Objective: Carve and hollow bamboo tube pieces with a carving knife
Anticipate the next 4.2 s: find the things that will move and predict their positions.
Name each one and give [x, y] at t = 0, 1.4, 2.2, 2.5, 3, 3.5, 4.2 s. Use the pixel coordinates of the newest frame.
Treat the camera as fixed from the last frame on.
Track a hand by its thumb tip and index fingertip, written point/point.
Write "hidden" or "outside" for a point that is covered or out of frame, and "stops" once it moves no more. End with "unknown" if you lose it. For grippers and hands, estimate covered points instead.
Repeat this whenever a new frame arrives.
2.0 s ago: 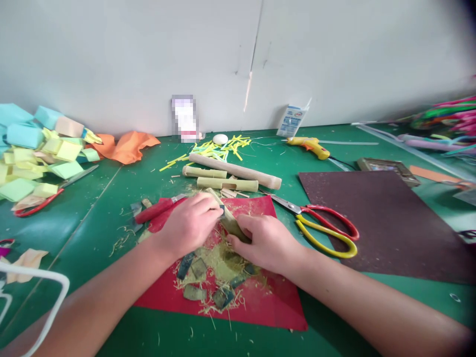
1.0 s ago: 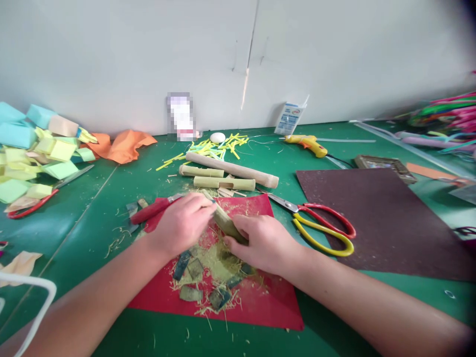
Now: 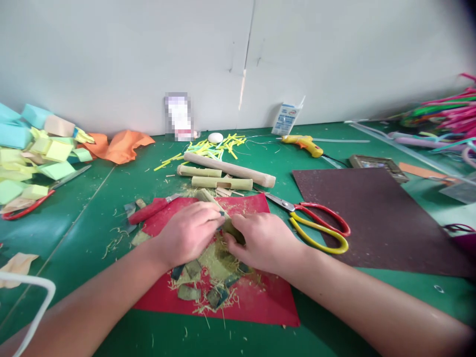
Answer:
small dark sandpaper piece: [222, 214] [204, 191] hidden hidden hidden [221, 213] hidden
left hand: [211, 219]/[221, 213] [208, 211]/[218, 205] [209, 210]/[218, 206] [211, 210]/[219, 207] [209, 209]/[218, 206] [209, 211]/[218, 207] [207, 210]/[216, 204]

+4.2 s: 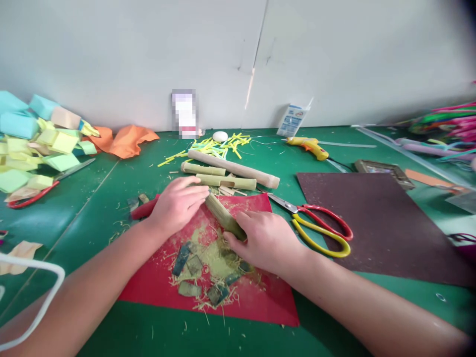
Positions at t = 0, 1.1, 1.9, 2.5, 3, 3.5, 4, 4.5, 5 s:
green bamboo tube: [224, 215] [227, 221] [222, 217] [223, 218] [222, 216] [221, 213] [229, 227] [223, 216] [224, 217]
left hand: [211, 209]/[219, 203] [211, 211]/[222, 208] [210, 210]/[222, 207] [211, 213]/[222, 211] [203, 202]/[212, 197] [201, 199]/[209, 192] [215, 216]/[228, 213] [210, 210]/[221, 208] [209, 208]/[219, 206]
right hand: [230, 232]/[242, 232] [229, 233]/[239, 230] [229, 232]/[241, 231] [228, 232]/[239, 231] [228, 231]/[242, 230] [231, 229]/[229, 216] [230, 231]/[237, 227] [229, 231]/[242, 233] [230, 232]/[242, 233]

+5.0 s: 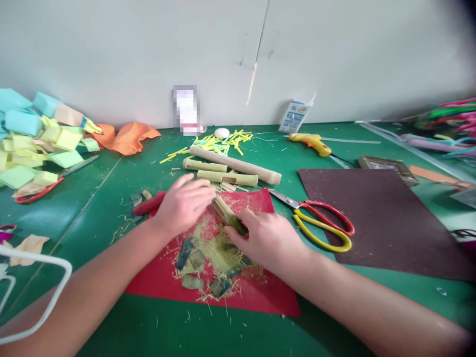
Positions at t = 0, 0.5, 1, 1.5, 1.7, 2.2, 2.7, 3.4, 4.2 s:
small dark sandpaper piece: hidden [225, 209] [206, 193] [189, 182] [189, 181] [191, 186] [199, 196] [200, 192] [195, 192]
left hand: [211, 203]/[221, 201] [212, 205]/[222, 203] [205, 197]/[211, 193] [192, 181]/[194, 182] [191, 182]/[190, 186] [195, 185]/[194, 188] [208, 195]/[203, 194] [200, 195]/[208, 189] [198, 194]/[203, 189]

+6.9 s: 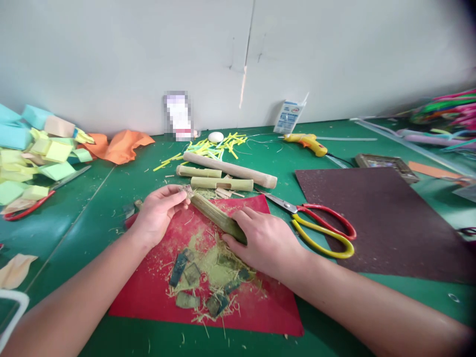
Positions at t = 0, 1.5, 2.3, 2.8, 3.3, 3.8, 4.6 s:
small dark sandpaper piece: [187, 193] [200, 202] hidden hidden hidden hidden hidden
left hand: [187, 193]/[185, 192] [198, 206]/[204, 206] [200, 210]/[204, 211] [199, 209]/[202, 211] [203, 212]/[205, 214] [204, 215]/[207, 218] [208, 220]/[212, 225]

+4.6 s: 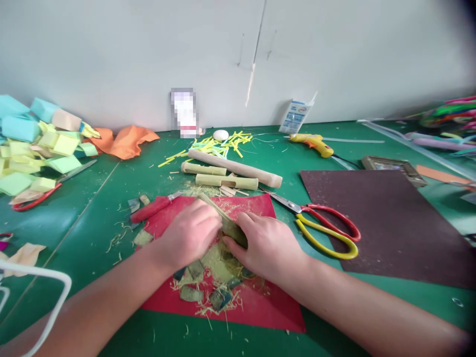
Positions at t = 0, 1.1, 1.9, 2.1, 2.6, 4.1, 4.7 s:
left hand: [214, 217]/[217, 221] [220, 221]/[221, 225] [218, 218]/[218, 222] [214, 213]/[216, 217] [203, 203]/[207, 202] [208, 204]/[213, 205] [211, 208]/[216, 211]
right hand: [230, 236]/[243, 233] [231, 234]/[244, 235] [231, 234]/[244, 234] [230, 233]/[243, 233] [236, 228]/[242, 219] [234, 233]/[239, 228] [232, 234]/[239, 231]

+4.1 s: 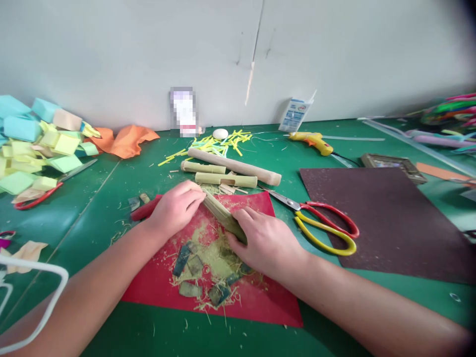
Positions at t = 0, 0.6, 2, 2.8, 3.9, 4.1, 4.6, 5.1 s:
green bamboo tube: [222, 214] [223, 216] [225, 219] [225, 219] [224, 216] [227, 220] [228, 221] [230, 223]
left hand: [207, 202]/[212, 203] [211, 206]/[215, 210] [213, 206]/[215, 210] [214, 210]/[215, 215] [215, 211]/[218, 217] [215, 211]/[219, 217] [218, 215]/[220, 221] [218, 214]/[221, 218]

